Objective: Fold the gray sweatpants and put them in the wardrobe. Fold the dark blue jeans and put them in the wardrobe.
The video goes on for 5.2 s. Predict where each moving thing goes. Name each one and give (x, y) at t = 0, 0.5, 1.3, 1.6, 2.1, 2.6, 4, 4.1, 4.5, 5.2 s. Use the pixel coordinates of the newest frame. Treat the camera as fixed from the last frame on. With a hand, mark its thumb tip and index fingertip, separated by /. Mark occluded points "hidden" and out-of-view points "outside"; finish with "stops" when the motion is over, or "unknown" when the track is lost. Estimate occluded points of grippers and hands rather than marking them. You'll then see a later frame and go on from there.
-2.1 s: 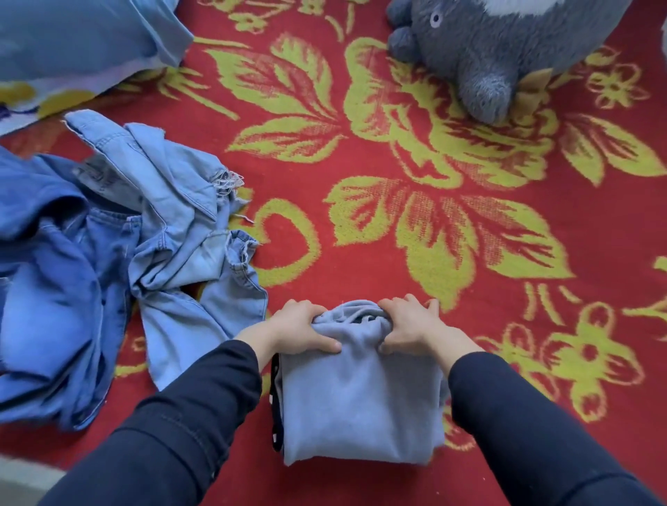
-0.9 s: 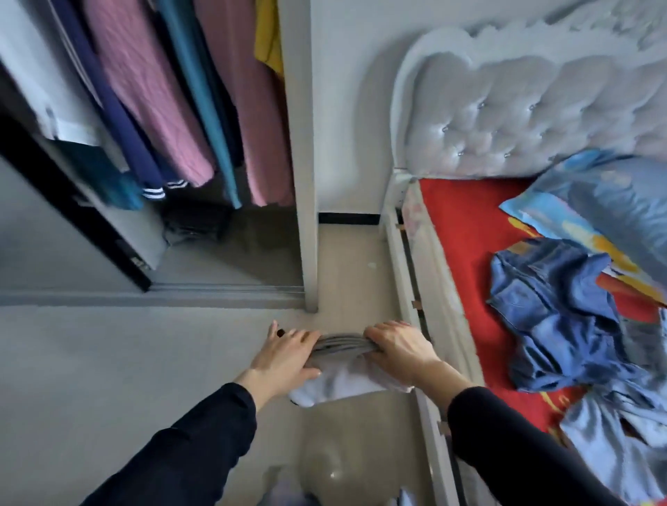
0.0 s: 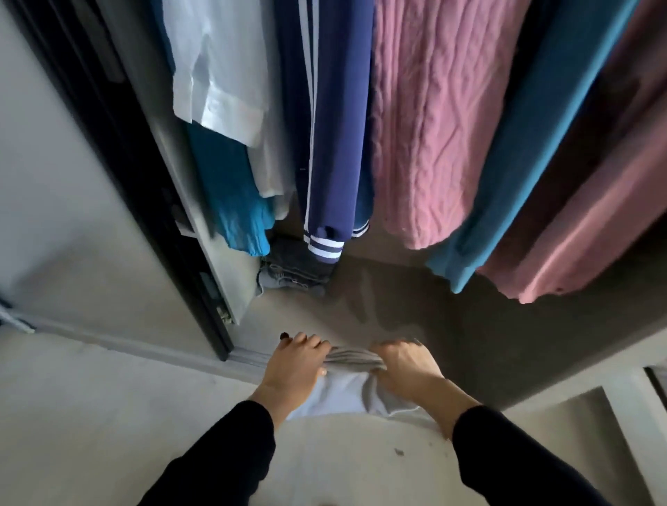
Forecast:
gray sweatpants: (349, 384) (352, 318) (363, 305) (364, 292) (365, 286) (365, 286) hidden hidden hidden hidden
left hand: (322, 364)/(325, 349) (330, 306)/(340, 295) (347, 328)/(348, 308) (348, 311)/(349, 294) (346, 320)/(344, 304) (375, 346)/(375, 335) unknown
right hand: (374, 365)/(370, 352) (377, 317)/(374, 305) (367, 334)/(372, 320) (369, 320)/(374, 305) (365, 323)/(374, 300) (389, 368)/(403, 352) unknown

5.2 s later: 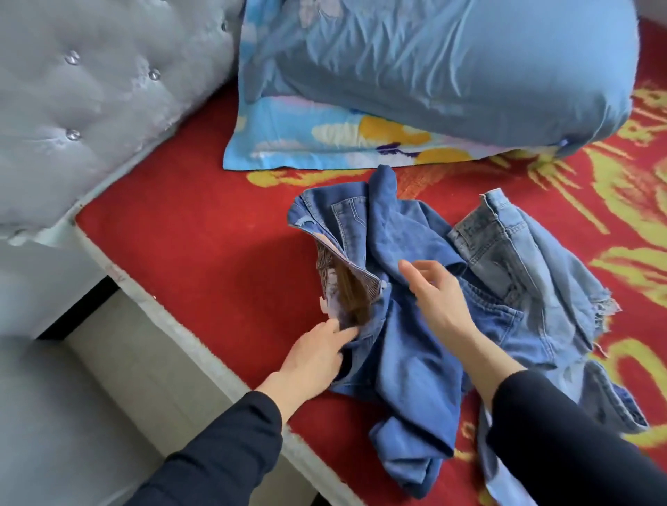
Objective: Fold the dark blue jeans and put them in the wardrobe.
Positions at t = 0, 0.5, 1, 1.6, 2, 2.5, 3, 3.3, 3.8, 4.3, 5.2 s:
dark blue jeans: (386, 313) (391, 326) (509, 377) outside outside hidden outside outside outside outside outside
left hand: (334, 347)/(359, 325) (342, 381)/(365, 345) (451, 420)/(472, 405) unknown
right hand: (399, 263)/(405, 265) (414, 266)/(416, 270) outside unknown

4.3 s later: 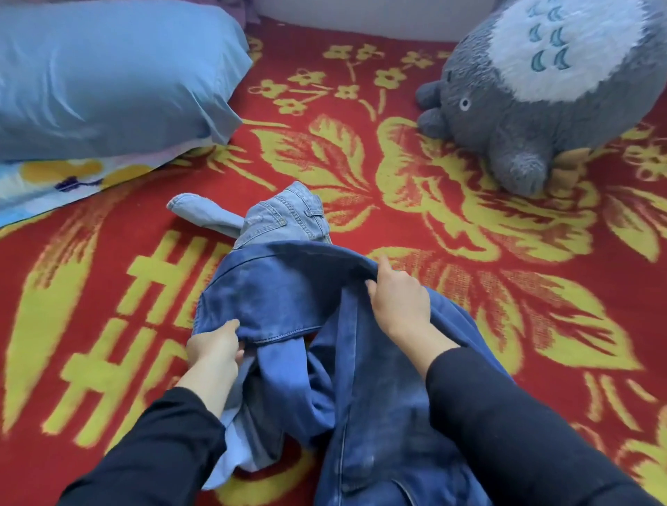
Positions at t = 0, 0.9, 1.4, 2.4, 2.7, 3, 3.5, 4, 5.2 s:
dark blue jeans: (360, 355) (455, 383) (454, 426) (442, 373) (442, 373) (449, 371) (444, 375) (444, 470) (431, 471)
left hand: (239, 320)/(233, 331) (367, 328)/(361, 324) (292, 348)/(277, 296) (365, 334)/(336, 311) (375, 490)/(353, 420) outside outside outside outside
right hand: (376, 277)/(385, 261) (437, 301)/(431, 322) (425, 393)/(436, 391) (470, 364)/(466, 346) outside outside outside outside outside

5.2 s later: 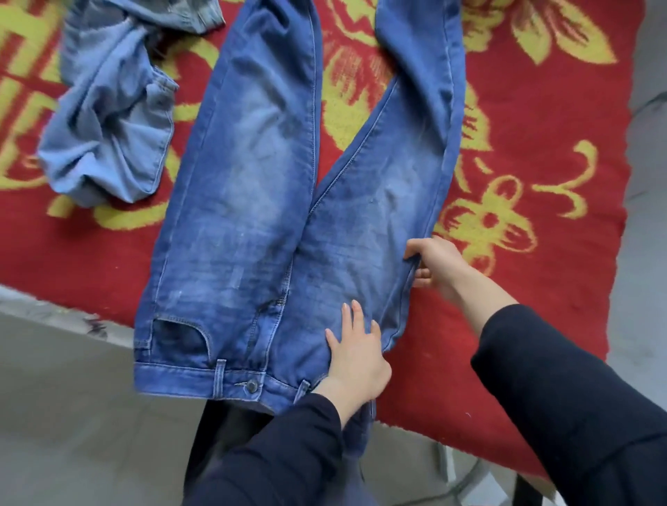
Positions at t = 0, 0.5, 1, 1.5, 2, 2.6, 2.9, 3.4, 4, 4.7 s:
dark blue jeans: (302, 230) (230, 201) (244, 170) (257, 121) (278, 102) (276, 85) (285, 88) (279, 90) (286, 71) (265, 105)
left hand: (366, 355)/(368, 319) (128, 298)/(135, 288) (166, 226)/(166, 213) (225, 88)/(218, 56) (260, 42)/(251, 19) (264, 54)/(254, 19) (265, 59)/(253, 17) (269, 40)/(254, 26) (266, 15)/(256, 27) (237, 35)/(225, 36)
right hand: (406, 260)/(408, 251) (193, 175)/(218, 146) (233, 166)/(245, 140) (276, 41)/(288, 17) (327, 31)/(336, 24) outside outside outside outside (297, 89)/(317, 65)

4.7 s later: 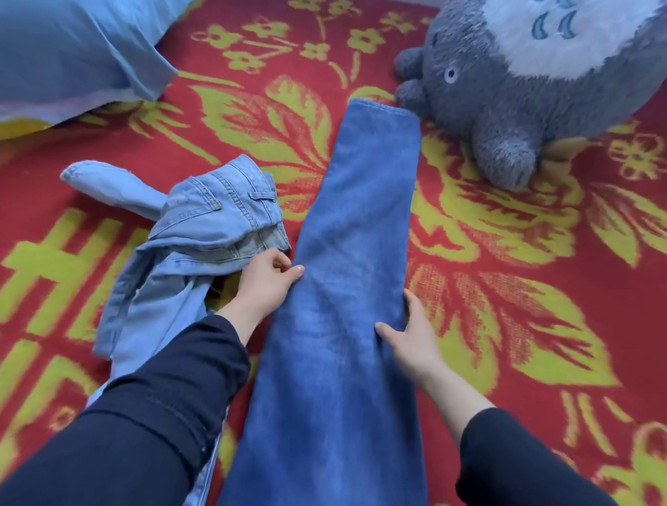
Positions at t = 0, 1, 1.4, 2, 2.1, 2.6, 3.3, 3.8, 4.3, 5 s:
dark blue jeans: (339, 344) (329, 463) outside outside outside (366, 368) (358, 349) (383, 504) outside (387, 482)
left hand: (306, 268)/(293, 270) outside outside outside (241, 456)/(285, 486) (336, 203)/(336, 196) outside/(310, 478) outside (366, 495)/(360, 488) (346, 398)/(319, 351)
right hand: (379, 325)/(396, 289) outside outside outside outside (429, 295)/(444, 273) outside outside (476, 465)/(479, 451) (400, 412)/(419, 335)

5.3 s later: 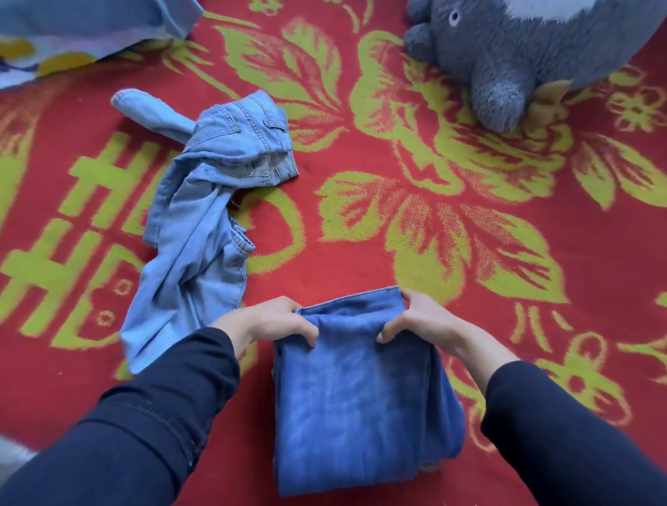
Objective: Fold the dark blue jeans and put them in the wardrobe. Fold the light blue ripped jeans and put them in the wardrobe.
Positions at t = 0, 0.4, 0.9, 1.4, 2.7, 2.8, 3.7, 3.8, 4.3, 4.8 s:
dark blue jeans: (360, 391) outside hidden hidden outside outside outside outside outside outside
left hand: (315, 342)/(307, 338) (250, 505)/(246, 460) outside unknown
right hand: (381, 341)/(377, 309) (344, 468)/(333, 407) outside unknown

